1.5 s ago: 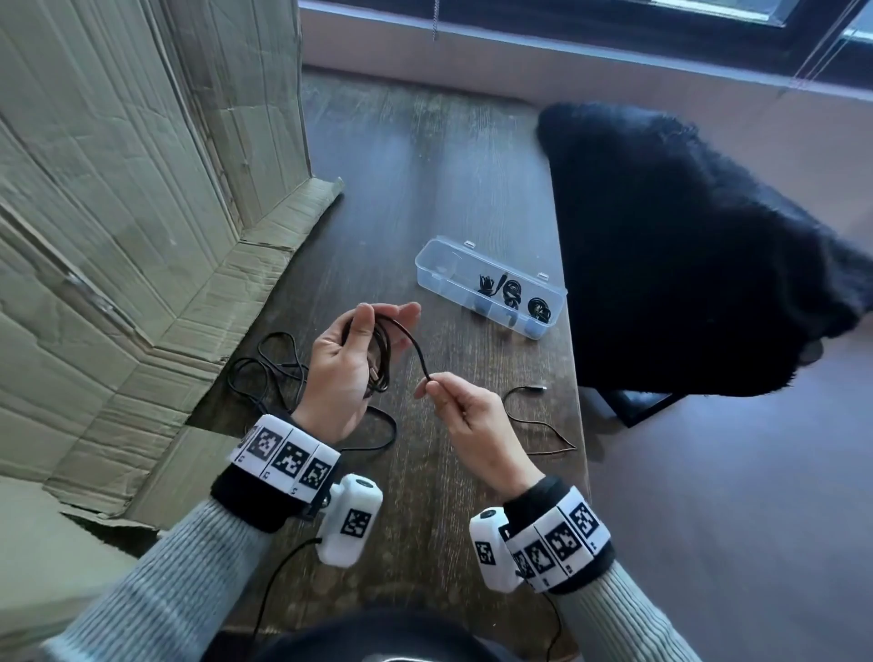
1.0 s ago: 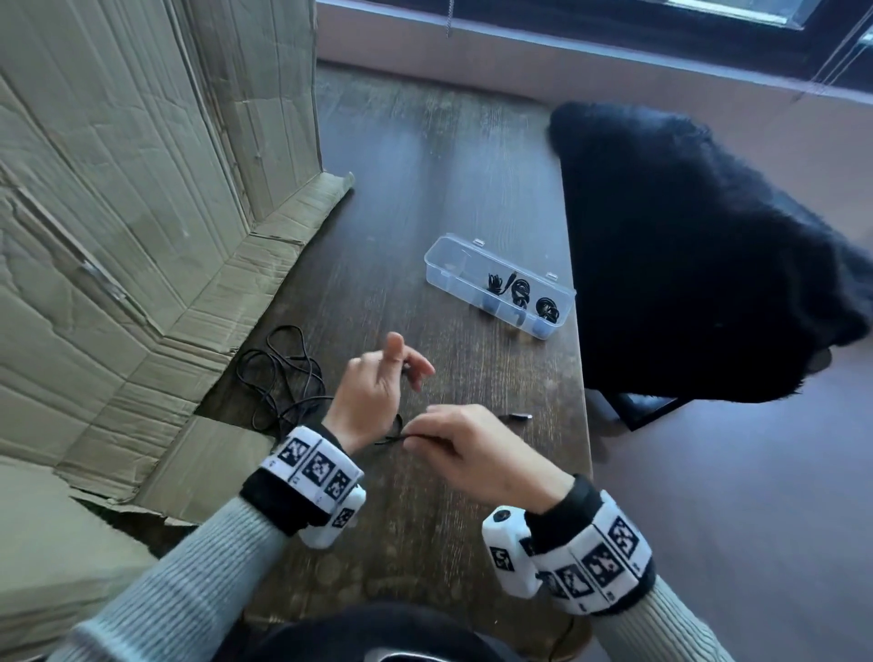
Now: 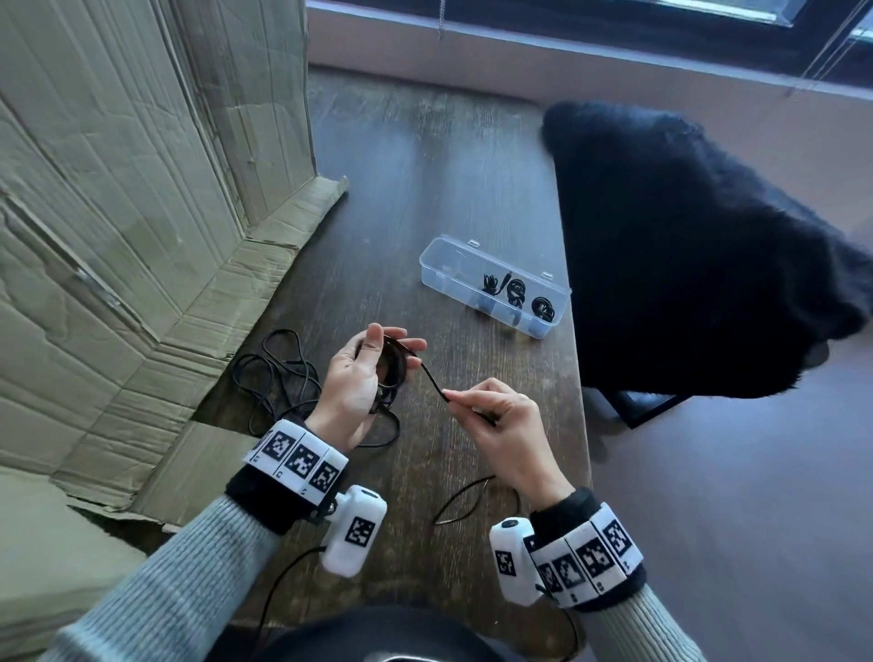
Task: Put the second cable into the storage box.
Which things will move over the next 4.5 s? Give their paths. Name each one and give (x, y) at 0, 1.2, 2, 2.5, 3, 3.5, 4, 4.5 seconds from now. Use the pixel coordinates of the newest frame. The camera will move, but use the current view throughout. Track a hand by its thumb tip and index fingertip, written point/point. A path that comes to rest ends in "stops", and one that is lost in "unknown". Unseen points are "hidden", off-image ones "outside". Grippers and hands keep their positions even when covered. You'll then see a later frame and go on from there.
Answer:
black cable: (393, 367) (376, 385) (414, 393) (390, 376) (383, 386) (424, 425) (408, 402) (416, 411)
left hand: (377, 323)/(403, 336) (344, 313)/(367, 334) (457, 390)/(461, 362) (374, 318)/(405, 355) (351, 334)/(381, 346) (417, 353)/(441, 440) (436, 385)/(444, 376) (426, 369)/(405, 331)
right hand: (450, 408)/(444, 392) (410, 420)/(408, 379) (454, 380)/(464, 370) (437, 412)/(423, 403) (419, 417)/(401, 404) (435, 418)/(431, 420) (457, 394)/(458, 394) (435, 399)/(433, 389)

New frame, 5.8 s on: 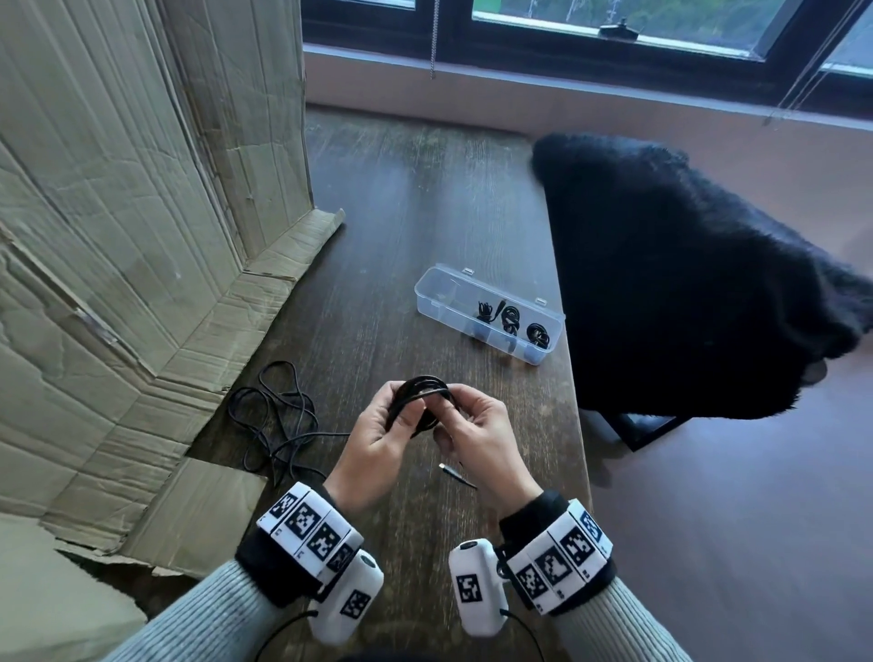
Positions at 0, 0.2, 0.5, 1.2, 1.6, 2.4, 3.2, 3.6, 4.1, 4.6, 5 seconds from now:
black cable: (420, 401) (418, 407) (426, 417) (431, 423) (419, 412) (370, 386) (424, 432) (407, 409) (412, 406) (429, 409) (431, 416)
left hand: (418, 405)/(432, 396) (415, 397)/(424, 402) (426, 414)/(433, 389) (453, 390)/(469, 418) (444, 399)/(435, 428) (373, 356)/(386, 368) (424, 378)/(447, 439) (396, 367)/(421, 405) (397, 364)/(417, 406) (411, 374)/(428, 398) (416, 379)/(428, 407)
right hand: (430, 395)/(422, 399) (429, 401)/(424, 394) (450, 390)/(427, 382) (452, 378)/(437, 394) (434, 384)/(427, 392) (406, 464)/(386, 453) (443, 412)/(432, 405) (441, 443)/(430, 445) (417, 451)/(406, 429) (425, 425)/(467, 413) (426, 434)/(466, 415)

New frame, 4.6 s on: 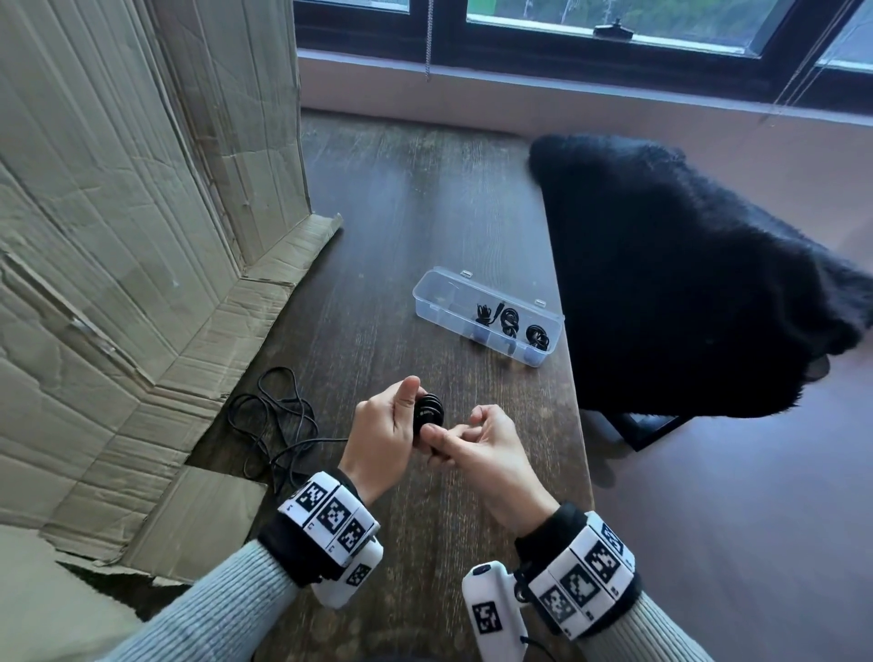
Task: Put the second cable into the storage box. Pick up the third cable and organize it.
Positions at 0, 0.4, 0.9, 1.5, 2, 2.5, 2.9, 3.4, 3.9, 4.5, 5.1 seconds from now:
black cable: (427, 415) (429, 422) (440, 426) (424, 409) (426, 406) (425, 423) (427, 423) (432, 436) (417, 332) (432, 277) (447, 326)
left hand: (408, 379)/(426, 403) (413, 385)/(426, 413) (430, 387)/(429, 431) (412, 379)/(424, 398) (416, 372)/(436, 385) (427, 398)/(440, 384) (425, 403)/(434, 396) (431, 445)/(442, 444) (419, 329)/(410, 332) (437, 281)/(425, 264) (449, 317)/(440, 314)
right hand: (424, 431)/(466, 418) (425, 440)/(465, 420) (435, 446)/(457, 440) (429, 431)/(445, 411) (423, 417)/(444, 406) (420, 435)/(423, 416) (423, 427)/(427, 416) (436, 447)/(441, 427) (526, 509)/(565, 467) (528, 505)/(566, 465) (529, 465)/(545, 443)

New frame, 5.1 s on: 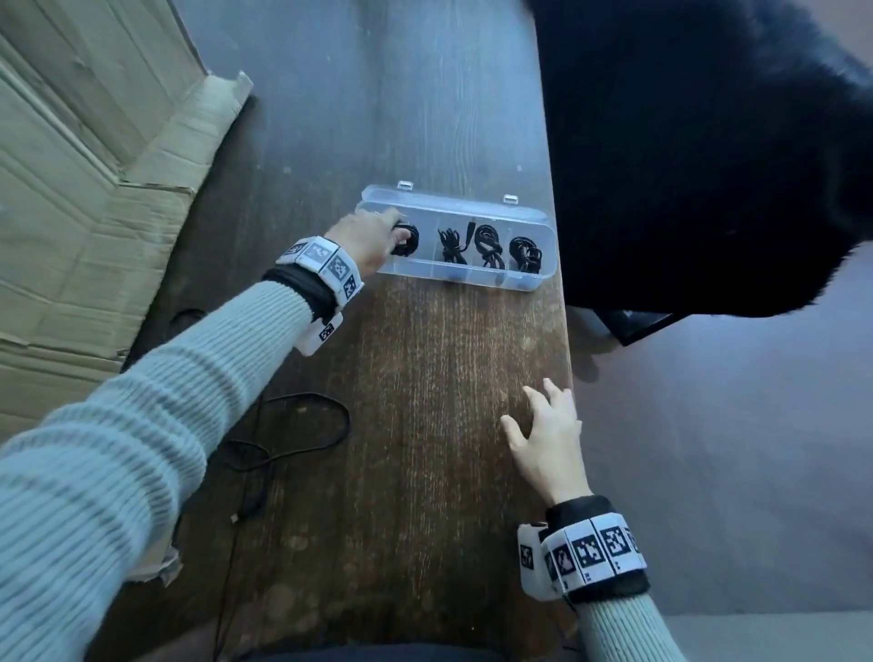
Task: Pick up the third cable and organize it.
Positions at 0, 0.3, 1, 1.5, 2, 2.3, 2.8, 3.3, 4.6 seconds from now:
black cable: (404, 239) (397, 303) (367, 313) stops
long black cable: (266, 437) (266, 437) (266, 437) (266, 437) (237, 395) (336, 405) (350, 410) (394, 431) (448, 325)
clear plastic storage box: (458, 240) (442, 277) (445, 312) stops
left hand: (403, 228)/(392, 224) (393, 295)/(391, 293) (381, 322)/(352, 323) (386, 341)/(357, 302) (314, 504)/(295, 459) (399, 522)/(390, 475) (402, 501)/(393, 477) (390, 467)/(389, 467) (344, 415)/(350, 414)
right hand: (505, 414)/(525, 383) (481, 316)/(472, 280) (473, 357)/(490, 327) (500, 438)/(542, 396) (486, 463)/(516, 414) (486, 459)/(499, 434) (455, 451)/(432, 480) (585, 404)/(538, 394) (545, 379)/(525, 415)

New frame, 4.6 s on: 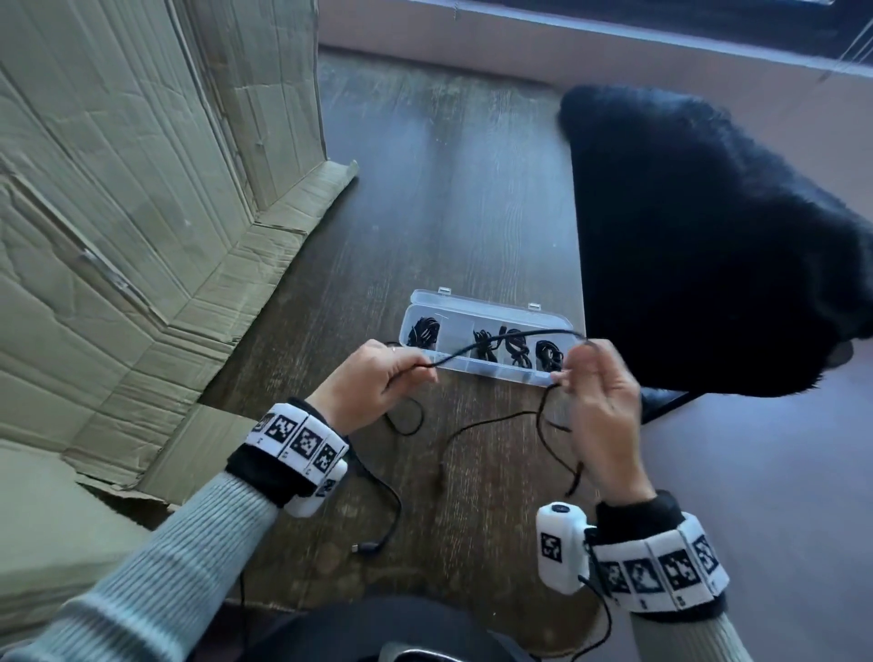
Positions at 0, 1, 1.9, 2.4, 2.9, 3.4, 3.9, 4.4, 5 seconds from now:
long black cable: (498, 338) (498, 296) (484, 388) (487, 266) (571, 251) (460, 318) (423, 285) (455, 297) (516, 257)
left hand: (433, 366)/(431, 375) (403, 344)/(405, 349) (351, 311)/(348, 311) (505, 404)/(491, 325) (405, 314)/(413, 317) (339, 195)/(343, 183) (427, 290)/(427, 281) (446, 287)/(445, 287) (341, 319)/(338, 341)
right hand: (578, 345)/(563, 367) (590, 300)/(568, 327) (629, 276)/(662, 241) (524, 136)/(511, 144) (805, 87)/(778, 101) (592, 231)/(587, 224) (431, 302)/(428, 286) (461, 316)/(446, 324) (692, 291)/(665, 304)

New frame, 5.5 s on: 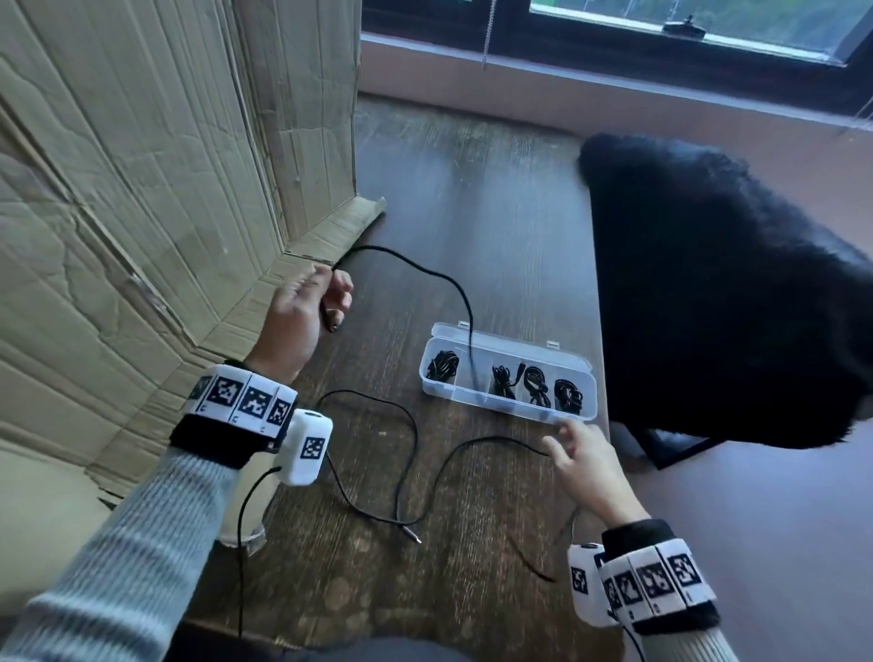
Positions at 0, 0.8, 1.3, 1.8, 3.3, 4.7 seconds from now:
long black cable: (461, 298) (466, 328) (413, 382) (447, 407) (397, 409) (431, 452)
left hand: (328, 265)/(345, 288) (424, 319)/(448, 346) (380, 291)/(400, 311) (452, 375)/(458, 418) (360, 303)/(391, 324) (444, 372)/(455, 423)
right hand: (546, 436)/(550, 422) (511, 355)/(507, 359) (430, 429)/(416, 398) (452, 415)/(462, 401) (419, 454)/(402, 437) (434, 460)/(431, 466)

